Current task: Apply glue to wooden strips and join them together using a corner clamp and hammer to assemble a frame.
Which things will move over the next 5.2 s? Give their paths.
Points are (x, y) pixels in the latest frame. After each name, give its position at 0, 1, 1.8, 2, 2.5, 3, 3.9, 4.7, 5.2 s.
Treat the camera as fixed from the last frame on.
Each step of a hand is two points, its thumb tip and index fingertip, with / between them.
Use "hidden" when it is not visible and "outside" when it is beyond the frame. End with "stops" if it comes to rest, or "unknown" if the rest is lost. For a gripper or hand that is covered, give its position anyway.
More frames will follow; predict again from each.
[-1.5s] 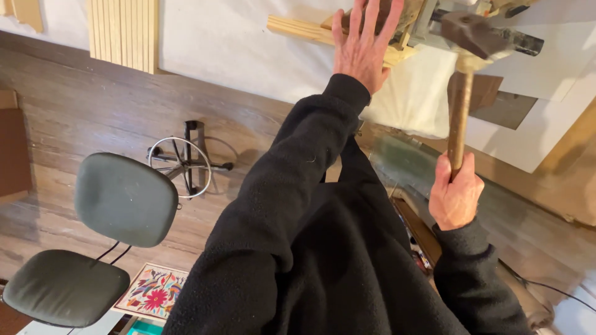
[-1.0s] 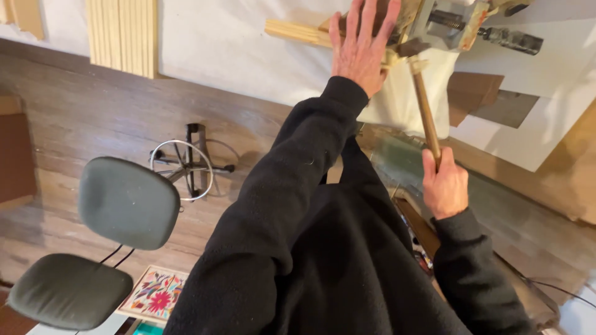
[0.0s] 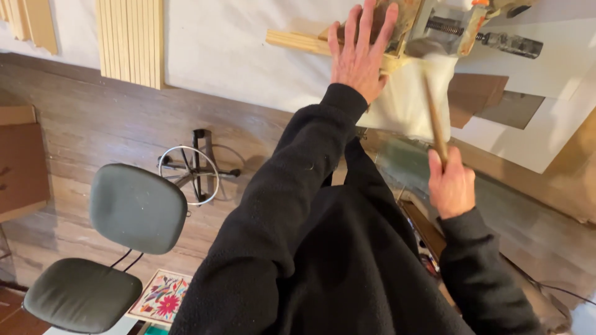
wooden-handled hammer: (431, 98) (433, 96) outside hidden hidden hidden hidden hidden hidden
rusty triangular metal plate: (398, 25) (398, 25) (398, 25) (398, 25) (398, 25) (398, 25) (398, 25) (398, 25) (389, 1)
gray metal corner clamp: (430, 26) (430, 26) (430, 26) (430, 26) (396, 56) (401, 48) (403, 46) (410, 13) (410, 13)
left hand: (384, 74)/(393, 6) (381, 80)/(390, 12) (381, 85)/(389, 60) (376, 127)/(374, 109) (335, 143)/(326, 154) (349, 155)/(333, 149) (342, 160)/(326, 159) (373, 65)/(332, 22) (377, 48)/outside
right hand: (440, 154)/(447, 155) (449, 152)/(461, 154) outside outside (456, 71)/(468, 65) (492, 42)/(487, 72) (522, 50)/(500, 71) (508, 52)/(529, 26) (515, 14)/outside

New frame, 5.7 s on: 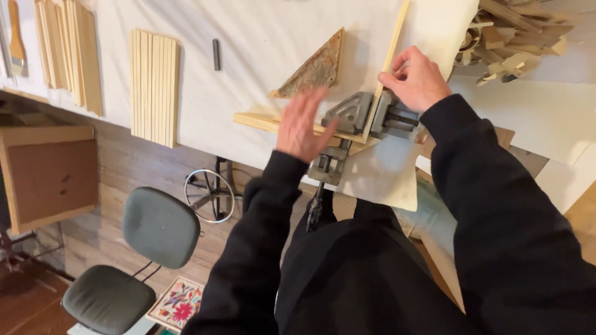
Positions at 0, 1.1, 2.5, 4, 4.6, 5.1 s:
L-shaped wooden frame half: (375, 104) (8, 191) outside (187, 129) (190, 104) (190, 104)
yellow and black utility knife: hidden outside outside outside outside (229, 3)
left hand: (335, 118)/(319, 83) (76, 195)/(44, 174) (60, 183)/(16, 159) (240, 159)/(236, 149) (239, 170)/(236, 154) (301, 157)/(307, 133)
right hand: (382, 77)/(399, 71) (142, 187)/(148, 149) (92, 179)/(75, 159) (192, 149)/(179, 145) outside (296, 11)/outside

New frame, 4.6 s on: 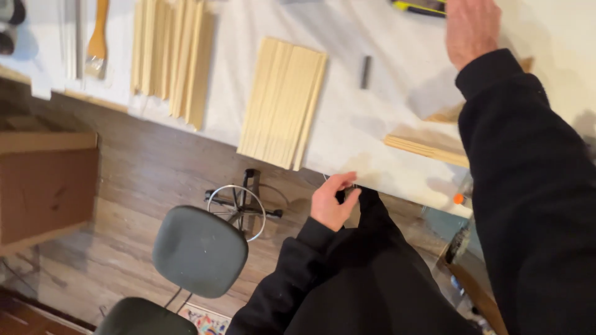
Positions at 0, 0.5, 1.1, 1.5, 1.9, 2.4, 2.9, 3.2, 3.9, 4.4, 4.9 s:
yellow and black utility knife: (424, 6) (467, 23) outside outside (576, 192) (563, 197) (569, 194) (566, 184) (556, 188) (566, 194) (561, 203)
left hand: (356, 189)/(352, 172) (434, 176)/(450, 152) (475, 168)/(493, 146) (465, 165)/(488, 149) (465, 165)/(487, 149) (464, 163)/(484, 148) (466, 163)/(487, 149) (463, 162)/(482, 149) (462, 167)/(482, 151) (464, 167)/(485, 152) (466, 167)/(488, 152)
right hand: (460, 10)/(455, 9) (463, 32)/(463, 11) (562, 206)/(594, 213) (522, 186)/(542, 180) (514, 172)/(536, 167) (505, 179)/(519, 163) (511, 177)/(524, 162) (504, 191)/(515, 173) (500, 175)/(510, 162) (507, 179)/(519, 164) (506, 187)/(517, 170)

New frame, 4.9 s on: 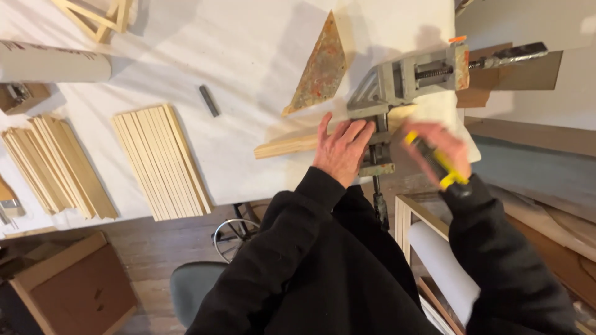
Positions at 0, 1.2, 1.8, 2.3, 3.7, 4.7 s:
L-shaped wooden frame half: (140, 178) (140, 178) (140, 178) (140, 178) (86, 243) (2, 325)
yellow and black utility knife: (435, 162) (471, 168) (292, 148) (190, 27) (172, 45) (172, 45)
white glue bottle with brown nozzle: (51, 63) (51, 63) (51, 63) (51, 63) (51, 63) (147, 100)
left hand: (362, 147)/(371, 124) (395, 190)/(386, 169) (188, 255)/(204, 259) (151, 233)/(155, 229) (99, 244)/(87, 239) (29, 271)/(21, 271)
right hand: (409, 149)/(407, 130) (437, 170)/(429, 156) (301, 150)/(297, 137) (221, 43)/(208, 22) (86, 77)/(87, 109) (146, 118)/(149, 85)

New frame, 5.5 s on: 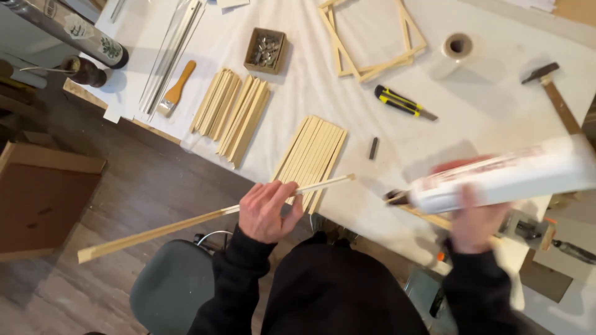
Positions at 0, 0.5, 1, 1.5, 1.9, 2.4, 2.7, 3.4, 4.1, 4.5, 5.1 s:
L-shaped wooden frame half: (238, 208) (259, 230) (260, 234) (259, 236) (260, 237) (329, 225) (331, 226) (332, 224) (273, 234) (233, 243) (232, 218)
white glue bottle with brown nozzle: (498, 177) (538, 183) (530, 188) (529, 194) (539, 190) (439, 172) (419, 163) (426, 158) (465, 94) (395, 100) (377, 98)
left hand: (297, 198)/(293, 192) (329, 226)/(323, 216) (336, 231)/(329, 221) (336, 232)/(330, 223) (338, 232)/(333, 222) (405, 227)/(393, 226) (408, 238)/(399, 225) (404, 239)/(400, 222) (339, 223)/(331, 223) (297, 222)/(289, 220) (302, 214)/(296, 206)
right hand: (464, 190)/(475, 168) outside/(557, 165) (584, 212)/(550, 173) (577, 213)/(553, 174) (585, 219)/(579, 174) (499, 185)/(467, 150) (456, 179)/(452, 141) (455, 171)/(467, 140) (452, 104)/(464, 71) (377, 112)/(377, 111) (378, 191)/(367, 176)

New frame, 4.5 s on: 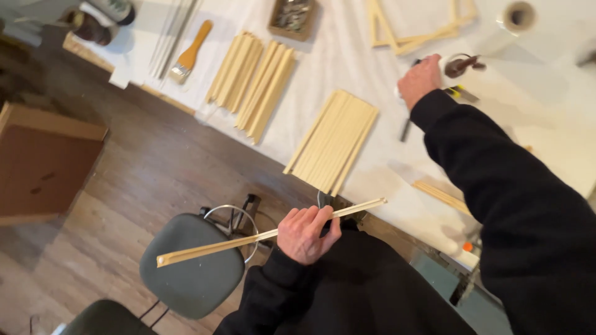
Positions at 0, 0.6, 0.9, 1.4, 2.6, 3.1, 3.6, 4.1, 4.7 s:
L-shaped wooden frame half: (266, 234) (270, 211) (329, 218) (382, 250) (391, 265) (392, 266) (392, 267) (395, 269) (459, 301)
white glue bottle with brown nozzle: (442, 71) (425, 69) stops
left hand: (337, 213)/(328, 211) (348, 208)/(342, 199) (406, 229)/(404, 218) (464, 261)/(464, 248) (476, 273)/(476, 262) (477, 275)/(478, 264) (478, 274)/(479, 262) (478, 274)/(479, 262) (487, 310)/(495, 299)
right hand: (417, 85)/(417, 83) (440, 186)/(430, 168) (507, 263)/(505, 243) (573, 303)/(572, 282) (590, 310)/(595, 292) outside outside/(595, 303) outside (542, 257)/(552, 223)

